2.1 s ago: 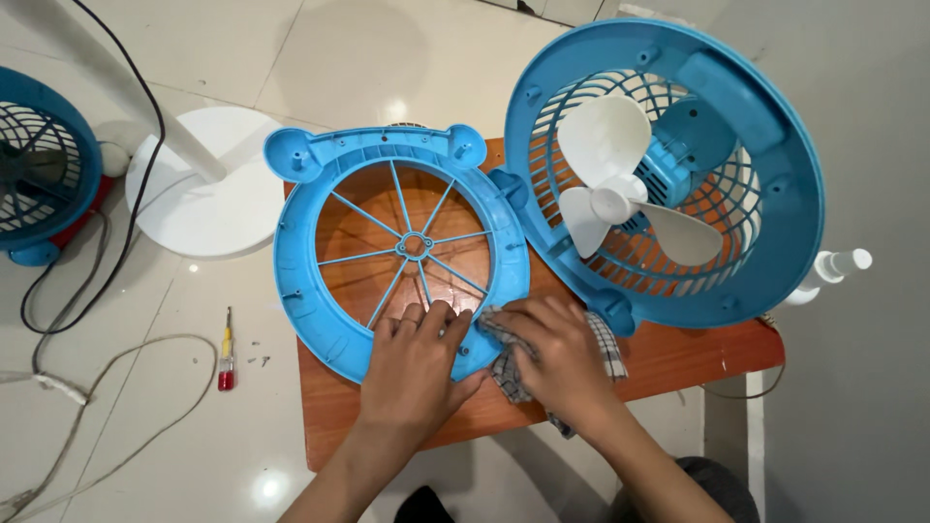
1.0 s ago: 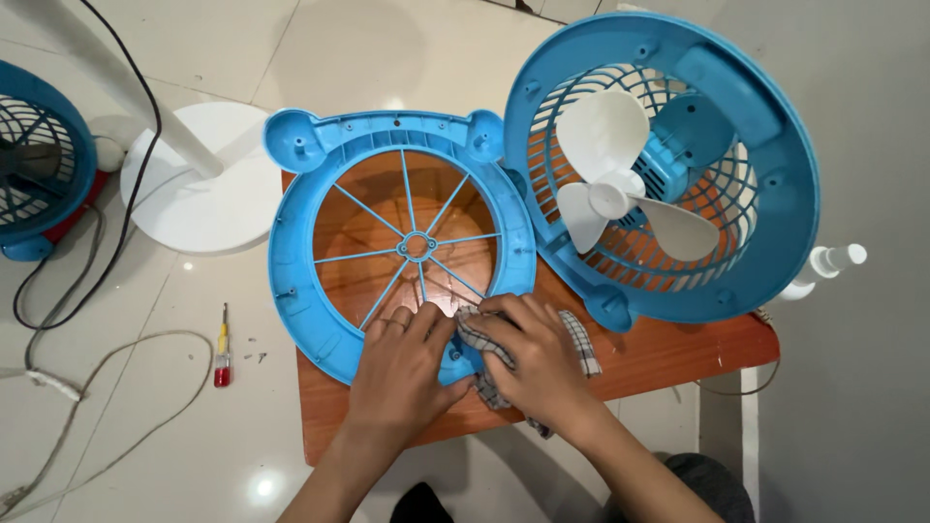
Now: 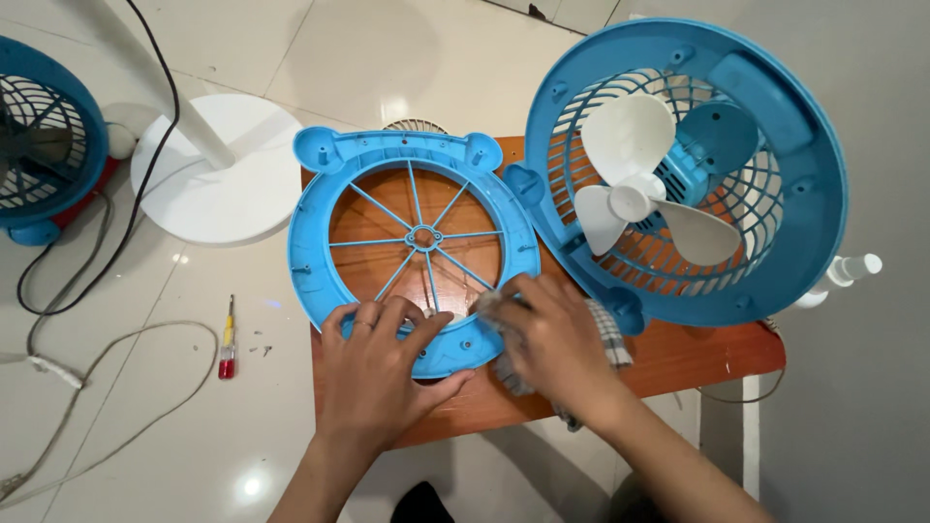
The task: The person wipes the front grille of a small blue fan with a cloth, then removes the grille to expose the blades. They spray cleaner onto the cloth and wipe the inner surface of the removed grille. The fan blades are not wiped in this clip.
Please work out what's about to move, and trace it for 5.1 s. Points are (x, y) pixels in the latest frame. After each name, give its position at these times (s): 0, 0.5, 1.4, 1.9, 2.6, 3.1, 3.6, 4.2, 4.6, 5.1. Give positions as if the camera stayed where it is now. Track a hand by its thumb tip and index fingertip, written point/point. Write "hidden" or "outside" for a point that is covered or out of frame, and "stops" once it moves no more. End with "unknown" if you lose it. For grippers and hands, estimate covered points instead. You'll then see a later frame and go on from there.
grey checked cloth: (555, 346) (552, 330) (563, 341) (573, 331) (557, 346) (555, 348) (541, 350) (559, 319) (542, 314) (549, 314)
left hand: (465, 375)/(442, 320) (461, 372)/(443, 323) (484, 365)/(471, 310) (485, 359)/(468, 310) (490, 360)/(467, 312) (482, 364)/(466, 313) (480, 362)/(465, 311) (479, 361)/(459, 312) (477, 360)/(455, 311) (471, 361)/(452, 316)
right hand: (509, 330)/(482, 310) (503, 327)/(478, 313) (517, 344)/(494, 307) (524, 331)/(497, 313) (518, 347)/(489, 326) (506, 354)/(483, 326) (491, 337)/(479, 321) (500, 324)/(487, 307) (498, 341)/(484, 302) (504, 327)/(485, 297)

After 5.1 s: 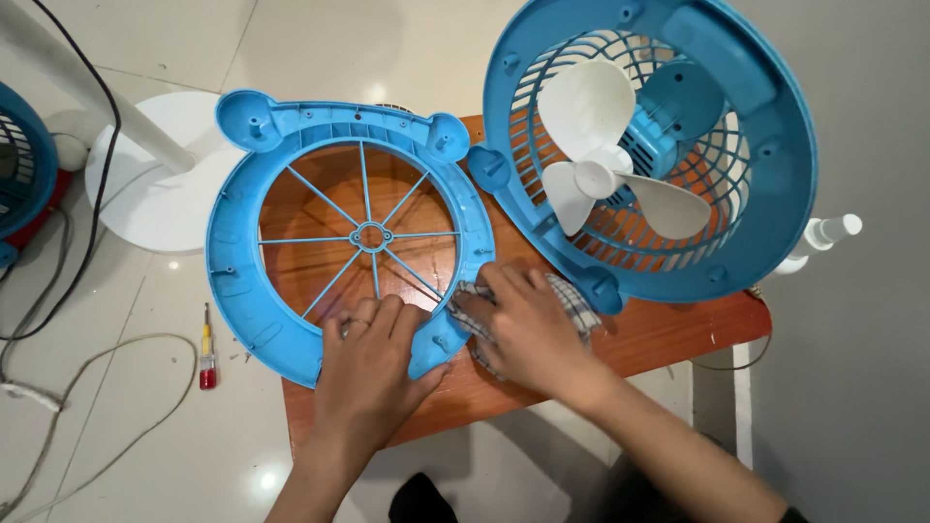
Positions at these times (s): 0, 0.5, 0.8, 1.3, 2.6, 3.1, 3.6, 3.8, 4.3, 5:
blue spoked fan grille ring: (371, 237) (372, 234) (374, 234) (369, 242) (363, 244) (367, 243) (363, 240) (363, 244) (361, 250) (355, 254)
grey checked cloth: (523, 314) (530, 294) (522, 312) (527, 305) (491, 330) (508, 321) (500, 320) (507, 305) (504, 313) (509, 299)
left hand: (444, 369)/(420, 324) (443, 370)/(422, 323) (449, 371)/(426, 297) (466, 355)/(441, 291) (441, 374)/(407, 277) (439, 379)/(414, 272) (445, 374)/(424, 292) (448, 374)/(427, 297) (450, 372)/(426, 303) (433, 382)/(419, 318)
right hand: (478, 330)/(455, 301) (489, 300)/(472, 259) (498, 326)/(465, 295) (488, 302)/(469, 271) (460, 331)/(439, 306) (460, 336)/(440, 320) (462, 320)/(450, 299) (471, 286)/(468, 262) (467, 297)/(458, 273) (509, 282)/(503, 250)

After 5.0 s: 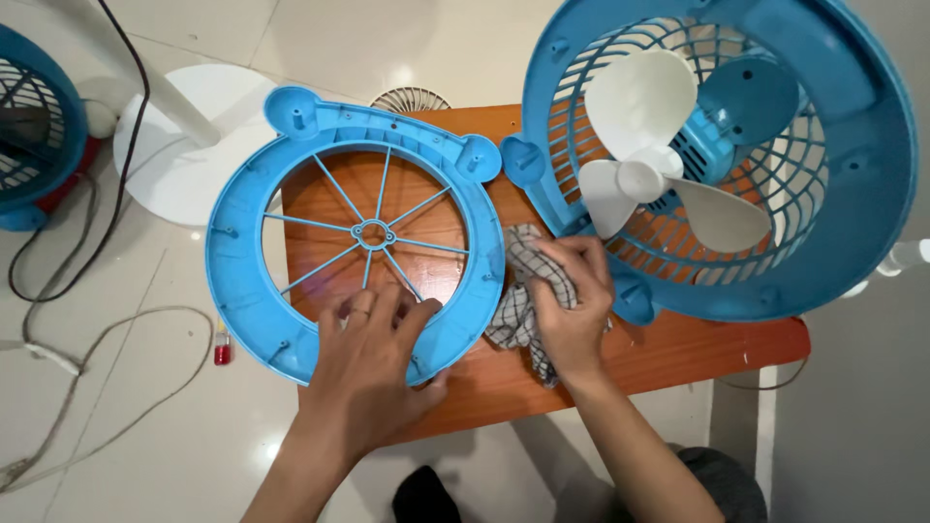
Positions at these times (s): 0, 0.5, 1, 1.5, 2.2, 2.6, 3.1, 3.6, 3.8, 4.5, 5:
blue spoked fan grille ring: (373, 234) (363, 217) (366, 218) (369, 221) (368, 220) (372, 223) (377, 222) stops
grey checked cloth: (532, 293) (520, 309) (517, 312) (547, 292) (530, 312) (517, 301) (535, 312) (535, 318) (518, 301) (526, 301) (541, 288)
left hand: (445, 374)/(436, 306) (396, 372)/(392, 294) (458, 335)/(431, 282) (458, 334)/(426, 294) (453, 337)/(426, 295) (458, 343)/(431, 299) (457, 343)/(432, 303) (459, 348)/(436, 303) (459, 347)/(434, 304) (456, 344)/(431, 298) (444, 358)/(426, 315)
right hand: (533, 275)/(530, 241) (491, 291)/(486, 265) (475, 304)/(463, 276) (492, 294)/(468, 268) (473, 325)/(452, 301) (486, 322)/(442, 318) (481, 329)/(451, 309) (484, 334)/(459, 312) (499, 317)/(459, 299) (477, 321)/(445, 306) (507, 289)/(481, 251)

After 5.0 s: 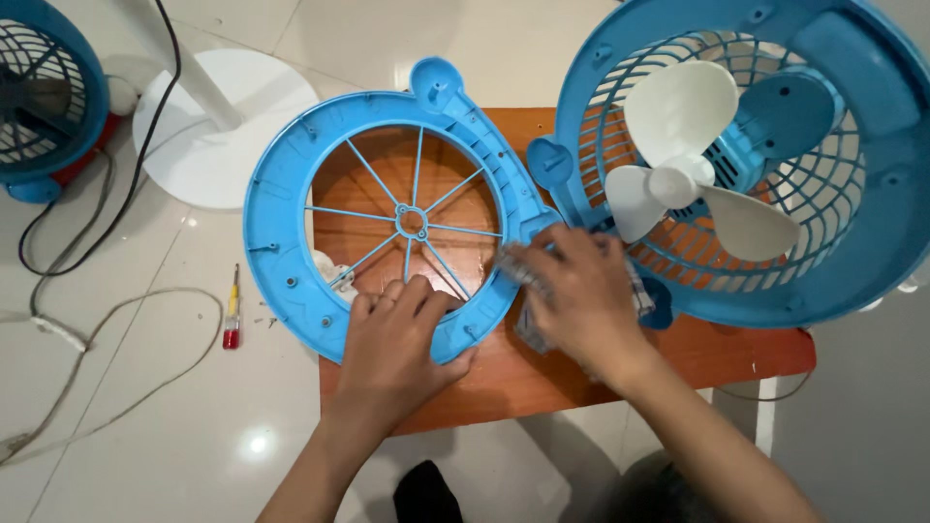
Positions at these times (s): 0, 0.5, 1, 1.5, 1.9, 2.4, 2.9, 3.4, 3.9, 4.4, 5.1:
grey checked cloth: (567, 291) (558, 317) (553, 283) (559, 304) (579, 296) (580, 310) (573, 306) (571, 299) (560, 308) (551, 333) (547, 336)
left hand: (467, 355)/(452, 311) (489, 333)/(463, 287) (476, 334)/(458, 291) (477, 334)/(459, 290) (477, 333)/(460, 288) (471, 336)/(457, 295) (475, 338)/(458, 299) (475, 337)/(456, 299) (473, 340)/(456, 302) (468, 338)/(454, 303) (496, 333)/(474, 264)
right hand: (532, 290)/(509, 252) (512, 311)/(493, 278) (532, 277)/(506, 243) (503, 318)/(483, 308) (497, 327)/(485, 317) (484, 330)/(483, 314) (531, 284)/(500, 279) (520, 295)/(498, 285) (514, 302)/(489, 292) (527, 298)/(496, 280) (513, 303)/(494, 278)

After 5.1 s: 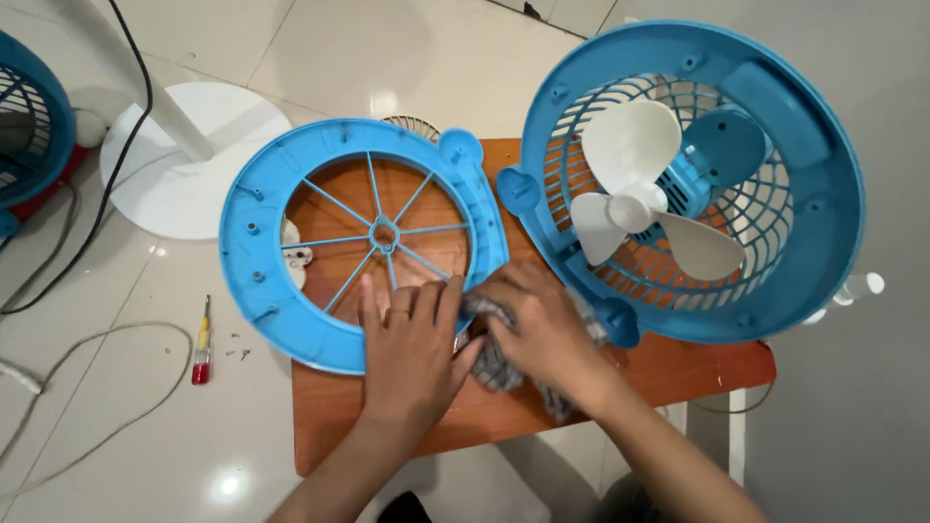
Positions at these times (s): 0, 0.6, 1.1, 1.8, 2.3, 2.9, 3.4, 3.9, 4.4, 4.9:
grey checked cloth: (526, 346) (554, 304) (554, 316) (533, 318) (525, 305) (535, 314) (522, 312) (519, 315) (533, 329) (529, 333)
left hand: (477, 345)/(454, 279) (461, 345)/(454, 295) (458, 347)/(453, 297) (456, 348)/(454, 302) (450, 359)/(431, 283) (447, 356)/(434, 292) (440, 358)/(442, 305) (486, 378)/(453, 296) (482, 388)/(453, 310) (476, 388)/(454, 309)
right hand: (492, 315)/(474, 292) (477, 325)/(467, 313) (483, 328)/(468, 317) (531, 301)/(505, 270) (465, 337)/(444, 324) (458, 321)/(444, 308) (484, 279)/(475, 261) (494, 299)/(474, 266) (499, 365)/(474, 330) (502, 343)/(480, 310)

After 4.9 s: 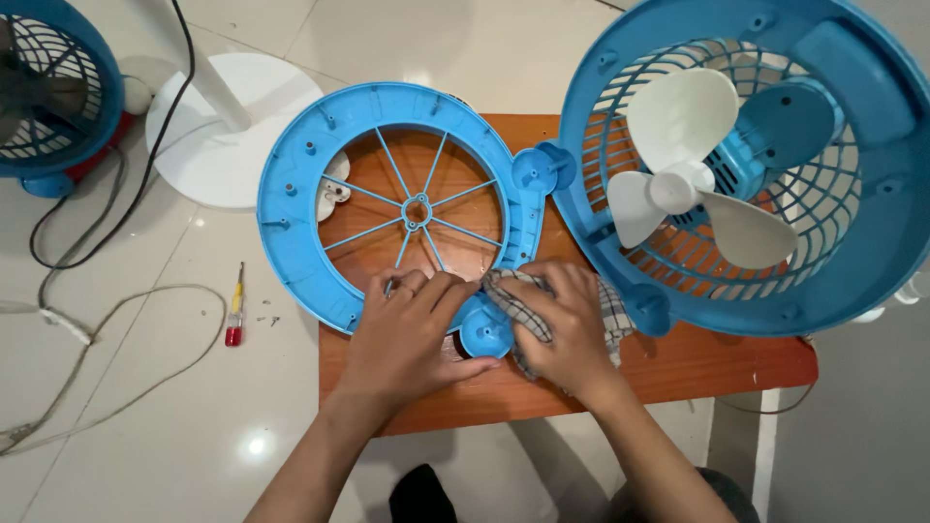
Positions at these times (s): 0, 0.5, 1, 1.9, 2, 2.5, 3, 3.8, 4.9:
grey checked cloth: (549, 314) (555, 323) (544, 314) (564, 284) (569, 277) (568, 278) (559, 284) stops
left hand: (491, 366)/(472, 283) (486, 371)/(471, 295) (489, 344)/(462, 264) (480, 345)/(455, 266) (482, 342)/(454, 266) (482, 342)/(456, 265) (478, 347)/(456, 265) (479, 350)/(453, 263) (483, 347)/(445, 256)
right hand: (520, 321)/(500, 287) (554, 311)/(543, 277) (523, 314)/(489, 289) (505, 298)/(491, 303) (512, 289)/(489, 293) (511, 296)/(493, 301) (483, 310)/(466, 299) (479, 321)/(462, 291) (492, 306)/(467, 286)

